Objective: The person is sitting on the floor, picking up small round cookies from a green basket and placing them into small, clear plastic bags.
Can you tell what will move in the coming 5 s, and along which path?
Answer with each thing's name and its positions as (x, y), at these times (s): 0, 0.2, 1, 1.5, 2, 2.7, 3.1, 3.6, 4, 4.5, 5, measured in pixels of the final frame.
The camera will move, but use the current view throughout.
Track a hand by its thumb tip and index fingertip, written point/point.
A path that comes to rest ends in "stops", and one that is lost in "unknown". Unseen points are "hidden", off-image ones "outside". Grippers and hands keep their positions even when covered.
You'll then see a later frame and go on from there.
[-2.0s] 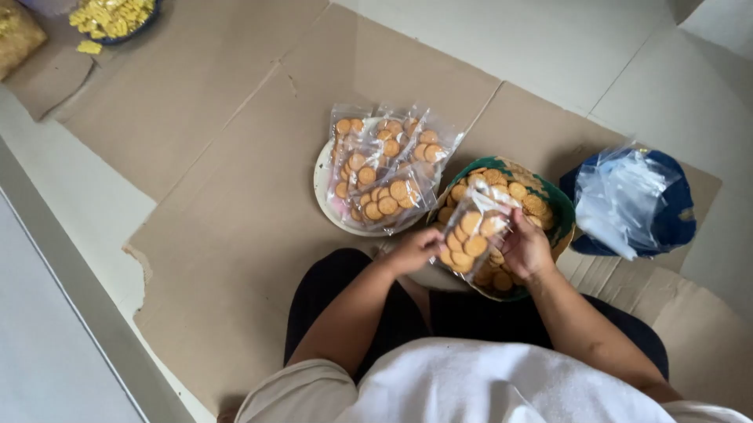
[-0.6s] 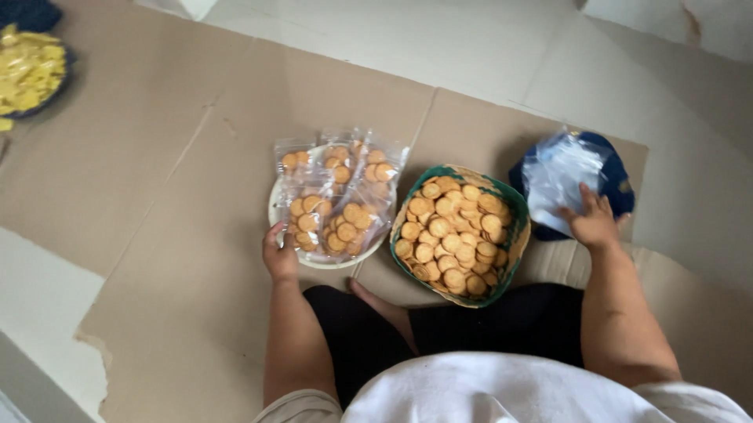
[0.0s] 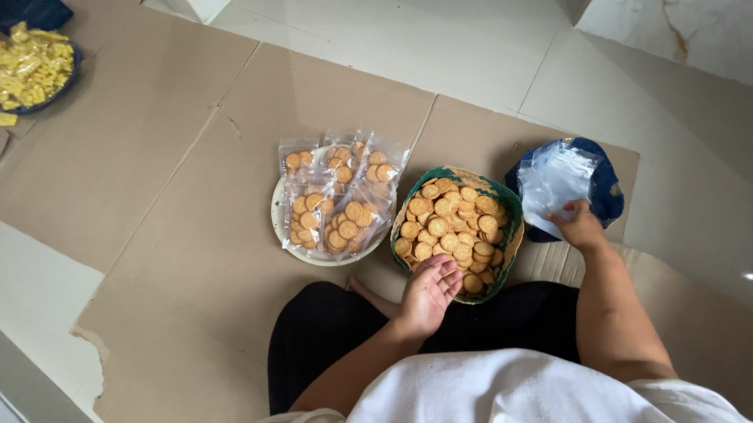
clear plastic zip bag: hidden (556, 193) (567, 204) (426, 251) (394, 234) (420, 267) (433, 284) (431, 285) (426, 276) (425, 270) (441, 248)
left hand: (438, 263)/(442, 257) (440, 263)/(445, 258) (460, 266)/(471, 261) (411, 231)/(439, 232) (375, 232)/(394, 219) (397, 236)/(423, 225) (428, 254)/(450, 256) (429, 257)/(443, 249) (433, 284)/(447, 258) (427, 286)/(439, 246) (403, 265)/(404, 243)
right hand: (547, 215)/(567, 211) (553, 214)/(573, 202) (584, 225)/(583, 217) (454, 285)/(457, 287) (417, 290)/(416, 283) (454, 239)/(454, 235) (440, 250)/(451, 218) (438, 250)/(446, 243) (449, 262)/(453, 260) (451, 270)/(450, 272) (468, 242)/(469, 250)

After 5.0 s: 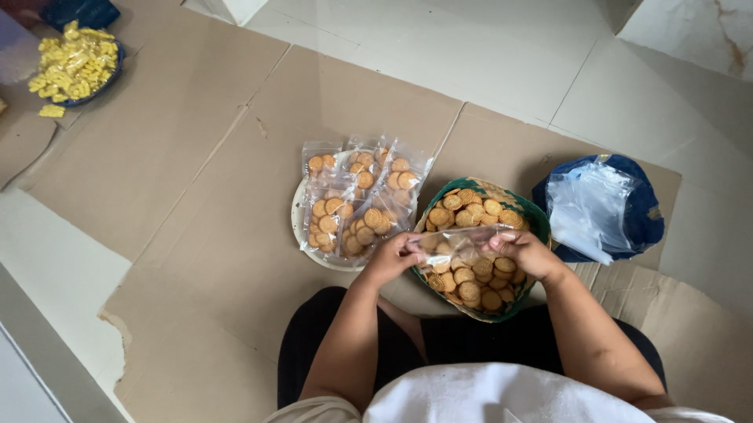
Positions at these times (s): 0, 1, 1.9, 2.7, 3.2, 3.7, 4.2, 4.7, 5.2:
clear plastic zip bag: (459, 246) (462, 230) (448, 293) (456, 265) (452, 285) (447, 276) (442, 268) (433, 257) (426, 250)
left hand: (420, 260)/(422, 238) (414, 245)/(419, 238) (460, 264)/(462, 268) (442, 249)/(455, 252) (446, 254)/(476, 287) (449, 260)/(454, 255) (426, 234)/(450, 242) (414, 227)/(441, 233) (405, 221)/(434, 225)
right hand: (488, 241)/(487, 249) (503, 231)/(501, 240) (477, 285)/(482, 290) (490, 261)/(481, 245) (483, 284)/(485, 280) (479, 277)/(483, 273) (498, 241)/(497, 232) (510, 289)/(509, 290) (499, 282)/(507, 281)

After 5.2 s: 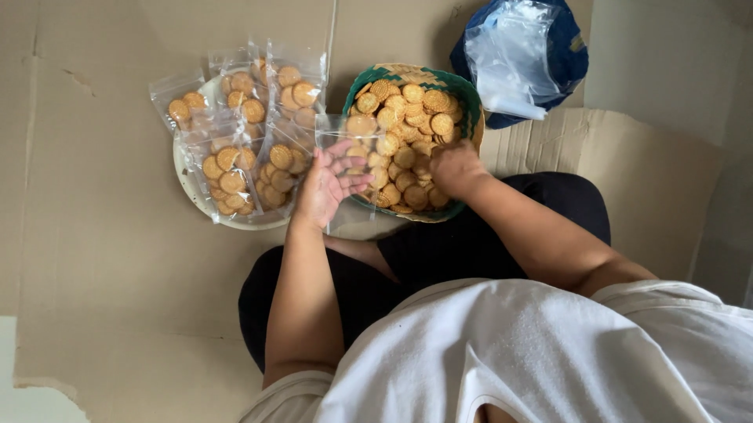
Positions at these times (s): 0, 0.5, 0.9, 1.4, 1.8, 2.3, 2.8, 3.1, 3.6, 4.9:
clear plastic zip bag: (347, 173) (346, 172) (347, 171) (345, 173) (348, 168) (347, 168) (352, 171) (350, 174) (353, 173) (374, 183)
broken cookie piece: hidden hidden hidden hidden (429, 231) (464, 236) hidden hidden hidden hidden
left hand: (312, 148)/(348, 140) (310, 147)/(346, 140) (311, 146)/(347, 140) (310, 144)/(344, 139) (314, 141)/(348, 138) (315, 146)/(352, 141) (317, 146)/(353, 142) (316, 146)/(350, 143) (320, 146)/(353, 143) (358, 159)/(382, 164)
right hand: (435, 176)/(442, 173) (431, 164)/(437, 157) (418, 189)/(422, 189) (428, 200)/(430, 190) (453, 233)/(435, 205) (473, 266)/(502, 238) (615, 362)/(593, 363) (571, 309)/(562, 306) (425, 159)/(431, 140) (415, 146)/(419, 133)

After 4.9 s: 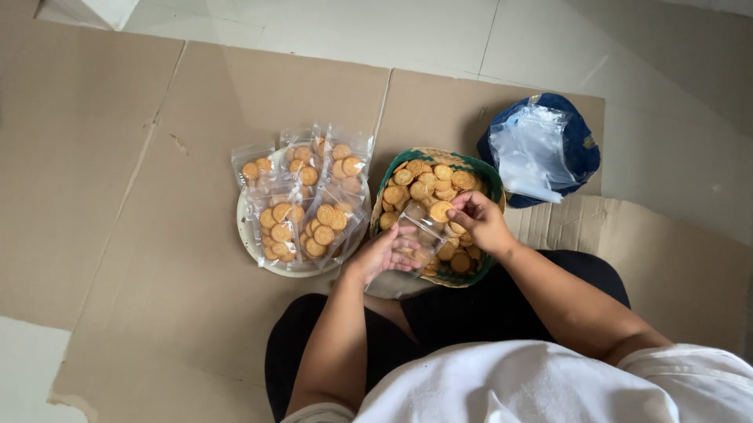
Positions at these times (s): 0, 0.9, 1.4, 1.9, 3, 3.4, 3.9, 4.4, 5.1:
clear plastic zip bag: (406, 244) (408, 249) (413, 226) (406, 227) (412, 237) (416, 239) (415, 245) (408, 248) (407, 242)
small round cookie: (441, 211) (434, 230) (445, 215) (435, 223) (412, 244) (414, 243) (406, 252) (394, 256) (396, 256)
left hand: (394, 221)/(414, 227) (389, 211)/(416, 221) (393, 222)/(401, 212) (387, 217)/(400, 211) (400, 223)/(409, 218) (402, 226)/(411, 220) (399, 227)/(408, 219) (400, 232)/(408, 225) (402, 245)/(402, 230)
right hand: (447, 214)/(452, 203) (441, 244)/(432, 228) (446, 221)/(448, 202) (444, 230)/(443, 210) (432, 253)/(424, 239) (437, 241)/(424, 236) (440, 247)/(423, 241) (430, 267)/(413, 255) (437, 250)/(414, 223)

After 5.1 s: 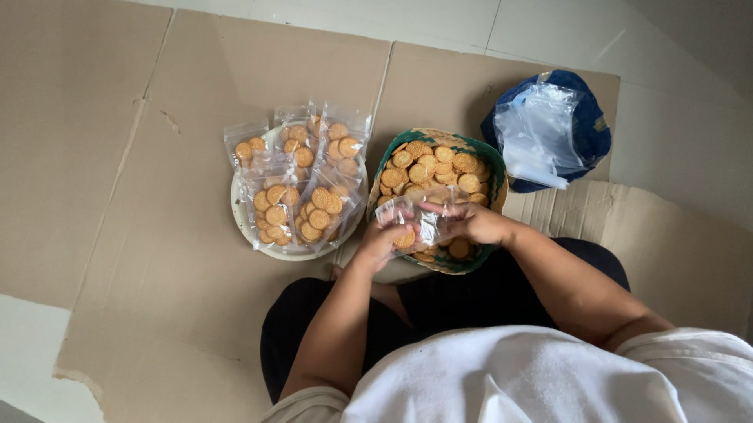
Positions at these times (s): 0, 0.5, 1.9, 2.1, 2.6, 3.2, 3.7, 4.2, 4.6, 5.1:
clear plastic zip bag: (414, 223) (409, 207) (434, 234) (431, 227) (411, 211) (395, 203) (396, 204) (399, 207) stops
small round cookie: (404, 237) (390, 228) (433, 248) (427, 242) (412, 240) (402, 232) (401, 234) (403, 237) stops
small round cookie: hidden hidden hidden hidden hidden hidden (482, 152) (450, 167) (440, 156) (440, 156)
left hand: (409, 227)/(409, 212) (395, 221)/(393, 199) (411, 227)/(439, 208) (422, 230)/(434, 200) (386, 206)/(417, 193) (359, 195)/(401, 186) (359, 195)/(401, 187) (366, 195)/(407, 190) stops
right hand: (446, 233)/(422, 204) (451, 206)/(447, 189) (464, 224)/(462, 219) (457, 218)/(457, 217) (447, 153)/(450, 138) (468, 215)/(473, 215) (487, 159)/(490, 136) (458, 175)/(464, 167) (449, 166)/(456, 157) (449, 168)/(456, 159)

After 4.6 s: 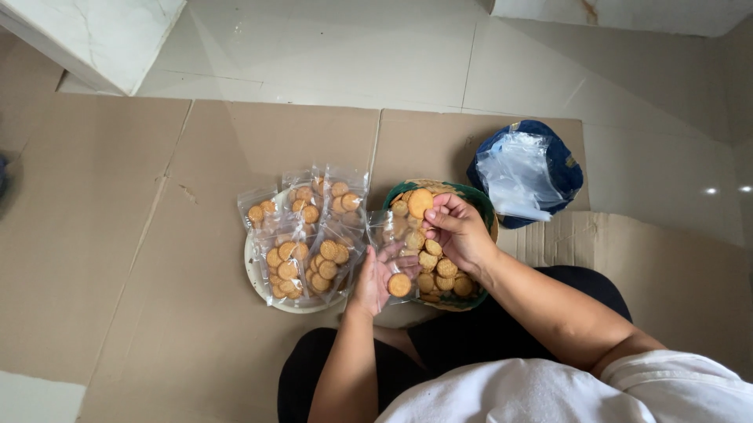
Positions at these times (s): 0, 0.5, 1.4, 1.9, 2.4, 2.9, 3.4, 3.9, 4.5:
clear plastic zip bag: (393, 256) (393, 257) (397, 255) (407, 256) (410, 273) (413, 246) (415, 255) (420, 258) (423, 263)
small round cookie: (399, 284) (398, 286) (399, 284) (402, 286) (405, 297) (400, 259) (400, 270) (403, 277) (403, 282)
small round cookie: (420, 203) (420, 204) (429, 184) (412, 207) (419, 261) (424, 240) (422, 255) (411, 256) (412, 259)
left hand: (364, 246)/(401, 240) (363, 246)/(399, 241) (368, 244)/(405, 240) (378, 244)/(414, 243) (389, 251)/(423, 256) (387, 256)/(392, 237) (398, 258)/(398, 245) (410, 274)/(404, 248) (412, 275)/(407, 252)
right hand: (429, 212)/(434, 204) (429, 213)/(434, 206) (438, 186)/(441, 175) (418, 211)/(421, 201) (427, 255)/(420, 242) (440, 232)/(453, 233) (435, 273)/(433, 257) (438, 252)/(432, 257) (438, 259)/(428, 258)

